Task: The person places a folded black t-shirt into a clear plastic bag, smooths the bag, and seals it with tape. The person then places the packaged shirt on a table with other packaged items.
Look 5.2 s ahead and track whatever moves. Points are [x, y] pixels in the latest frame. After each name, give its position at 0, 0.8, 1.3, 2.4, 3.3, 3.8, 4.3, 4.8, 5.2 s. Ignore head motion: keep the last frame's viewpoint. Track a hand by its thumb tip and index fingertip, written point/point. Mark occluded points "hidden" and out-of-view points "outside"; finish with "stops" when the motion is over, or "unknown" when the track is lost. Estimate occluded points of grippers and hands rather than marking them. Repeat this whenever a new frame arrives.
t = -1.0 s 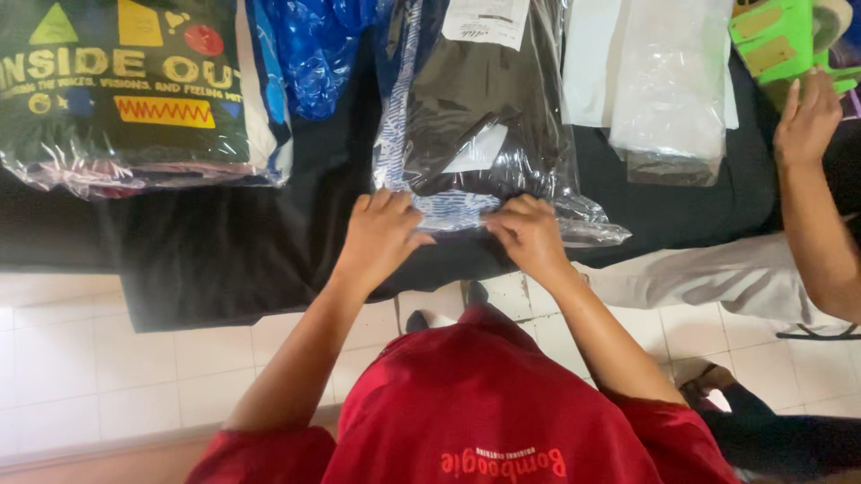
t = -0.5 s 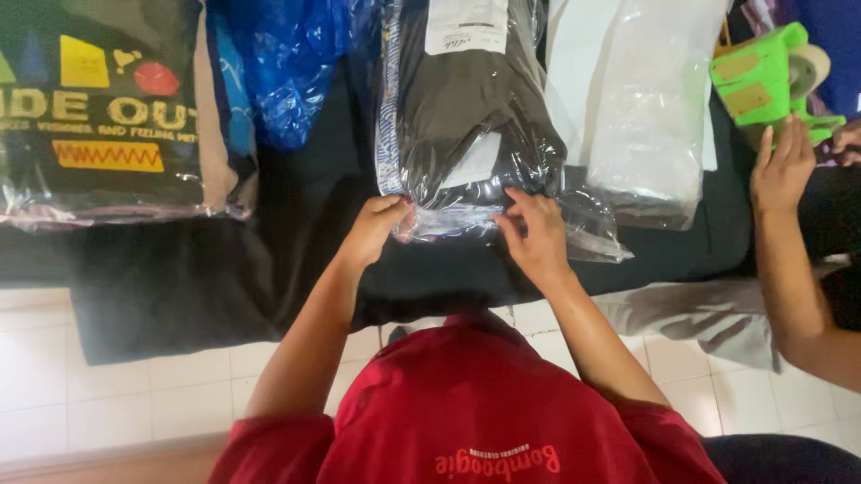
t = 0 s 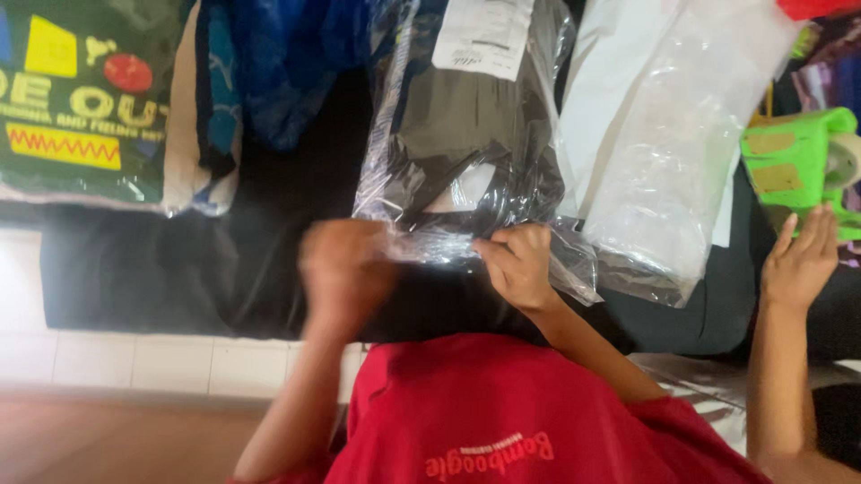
clear plastic bag with folded black shirt: [464, 128] [465, 132] [468, 124] [478, 127] [486, 118] [492, 121] [494, 119] [490, 118] [481, 122]
yellow stapler: hidden hidden hidden [791, 103] [705, 199] [571, 310] [557, 263] [568, 263] [584, 286]
left hand: [381, 251]/[380, 234] [460, 245]/[471, 226] [474, 254]/[489, 229] [481, 265]/[483, 259] [506, 247]/[515, 239] [531, 243]/[519, 242] [520, 239]/[525, 241] [525, 248]/[533, 249] [529, 265]/[526, 263]
right hand: [483, 250]/[476, 245] [491, 246]/[501, 225] [499, 252]/[495, 247] [749, 145]/[748, 137] [716, 200]/[711, 184] [612, 290]/[555, 284] [552, 237]/[533, 248] [558, 234]/[539, 253] [567, 252]/[556, 283]

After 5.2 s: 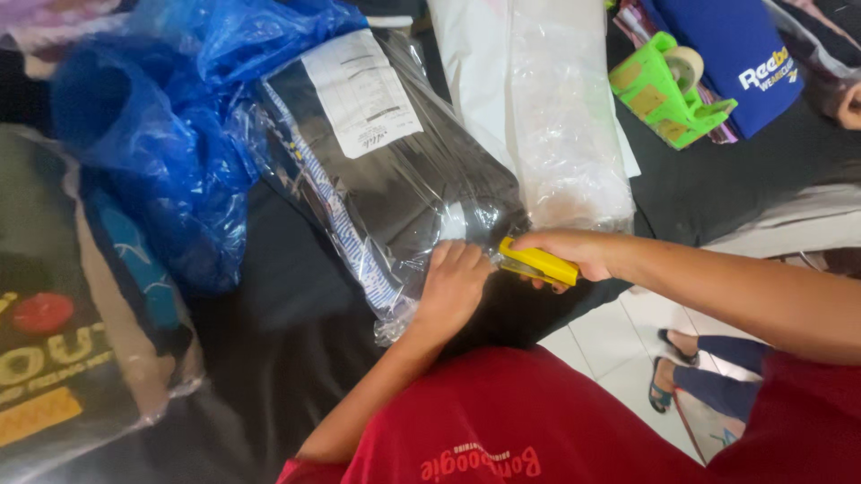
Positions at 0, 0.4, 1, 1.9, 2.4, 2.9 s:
yellow stapler: [538, 263] [522, 271] [510, 272] [523, 302] [506, 290] [505, 306]
left hand: [487, 272]/[485, 272] [484, 274]/[484, 269] [485, 276]/[481, 273] [465, 280]/[471, 271] [468, 288]/[474, 274] [457, 285]/[461, 275]
right hand: [510, 244]/[515, 272] [486, 245]/[497, 277] [473, 258]/[477, 266] [500, 269]/[494, 287] [474, 260]/[475, 272] [478, 278]/[474, 290]

